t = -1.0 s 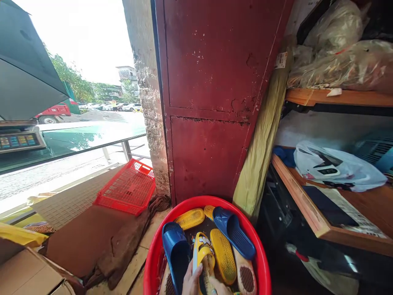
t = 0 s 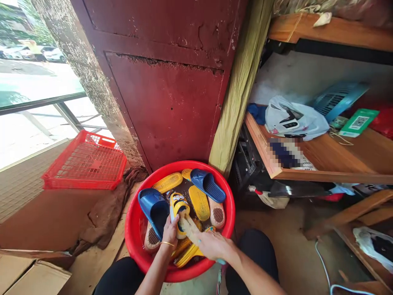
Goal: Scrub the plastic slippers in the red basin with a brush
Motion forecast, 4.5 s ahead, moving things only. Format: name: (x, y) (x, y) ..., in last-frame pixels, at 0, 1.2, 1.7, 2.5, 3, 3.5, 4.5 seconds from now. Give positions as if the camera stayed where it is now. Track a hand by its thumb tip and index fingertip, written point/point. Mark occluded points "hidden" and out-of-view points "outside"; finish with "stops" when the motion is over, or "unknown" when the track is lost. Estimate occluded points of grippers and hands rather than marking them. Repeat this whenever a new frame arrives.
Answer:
scrub brush with blue handle: (192, 229) (202, 206) (201, 204) (197, 203) (185, 228) (176, 229) (175, 208)
yellow and blue cartoon slipper: (168, 182) (177, 176) (178, 177) (174, 220) (167, 215) (169, 212) (171, 223)
left hand: (178, 214)/(177, 210) (174, 186)/(172, 172) (184, 178)/(181, 172) (172, 215)/(178, 213) (161, 208)/(173, 206) stops
right hand: (202, 243)/(193, 237) (210, 217)/(205, 208) (210, 216)/(205, 208) (205, 223)/(198, 212) (204, 250)/(194, 236) (185, 247)/(175, 239) (196, 232)/(187, 218)

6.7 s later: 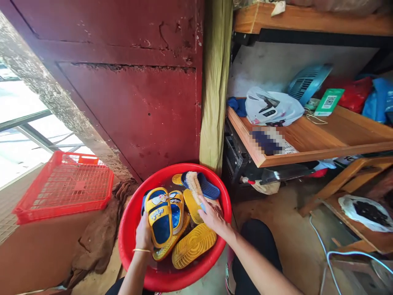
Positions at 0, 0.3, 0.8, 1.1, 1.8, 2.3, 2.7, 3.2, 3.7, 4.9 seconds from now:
scrub brush with blue handle: (196, 190) (210, 194) (217, 188) (215, 189) (199, 199) (195, 191) (193, 206) (190, 228) (191, 227) (212, 190)
yellow and blue cartoon slipper: (160, 221) (159, 209) stops
yellow dinosaur slipper: (192, 206) (192, 206) (196, 200) (195, 207) (180, 219) (174, 214) (172, 211) (177, 213) (177, 213) (172, 183)
left hand: (150, 211)/(156, 210) (152, 202)/(143, 197) (207, 207)/(193, 198) (195, 203)/(196, 206) (177, 221)/(181, 215) (168, 225)/(173, 208) (164, 219)/(167, 209) (174, 219)/(174, 208) (175, 219)/(175, 210) (179, 192)/(172, 185)
right hand: (204, 211)/(202, 196) (216, 210)/(212, 198) (219, 206)/(218, 195) (218, 207)/(216, 196) (210, 218)/(203, 209) (202, 210)/(197, 200) unknown

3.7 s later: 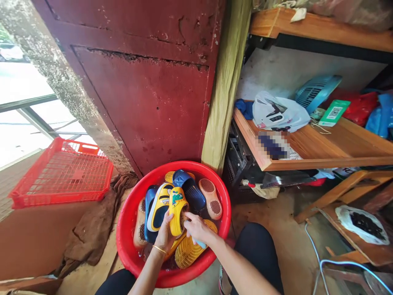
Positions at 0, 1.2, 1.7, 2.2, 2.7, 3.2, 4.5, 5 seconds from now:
scrub brush with blue handle: (190, 225) (212, 189) (210, 187) (212, 180) (193, 197) (187, 192) (192, 210) (192, 201)
yellow dinosaur slipper: (177, 210) (173, 180) (175, 188) hidden hidden hidden hidden (179, 202)
beige sandal with clear strap: (211, 198) (211, 198) (211, 198) (211, 198) (179, 203) (171, 209) (174, 205) (163, 199)
left hand: (175, 215)/(175, 207) (179, 189)/(172, 182) (185, 192)/(176, 189) unknown
right hand: (187, 227)/(181, 219) (216, 209)/(216, 193) (210, 205)/(216, 190) (212, 200)/(218, 186) (189, 205)/(188, 208) (198, 209)/(194, 196) (202, 234)/(195, 216) (203, 227)/(197, 209)

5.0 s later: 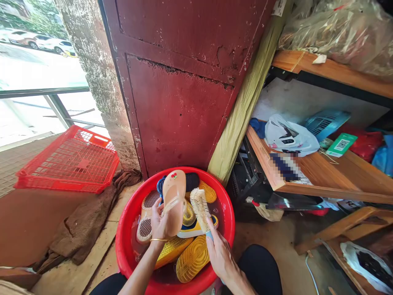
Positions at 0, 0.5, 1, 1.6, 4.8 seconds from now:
scrub brush with blue handle: (201, 210) (185, 211) (206, 195) (204, 188) (208, 194)
yellow dinosaur slipper: (188, 213) (188, 213) (188, 213) (188, 213) (164, 196)
beige sandal with clear strap: (174, 202) (179, 203) (170, 202) (162, 202) (151, 205)
left hand: (171, 208)/(162, 199) (177, 211)/(170, 203) unknown
right hand: (210, 240)/(205, 219) (186, 223)/(183, 209) (215, 214)/(211, 203) (205, 207)/(210, 189) (217, 207)/(217, 198)

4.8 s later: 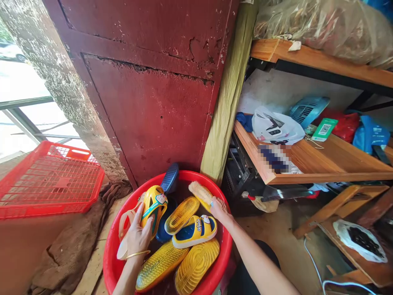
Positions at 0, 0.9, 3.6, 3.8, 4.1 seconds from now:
scrub brush with blue handle: (201, 195) (197, 196) hidden (175, 250) (175, 253)
yellow dinosaur slipper: (154, 206) (157, 217) (167, 213) (164, 213) (161, 211)
left hand: (151, 216)/(143, 206) (162, 228)/(165, 216) (164, 219)/(157, 212) (163, 216)/(156, 215) (162, 216)/(155, 211)

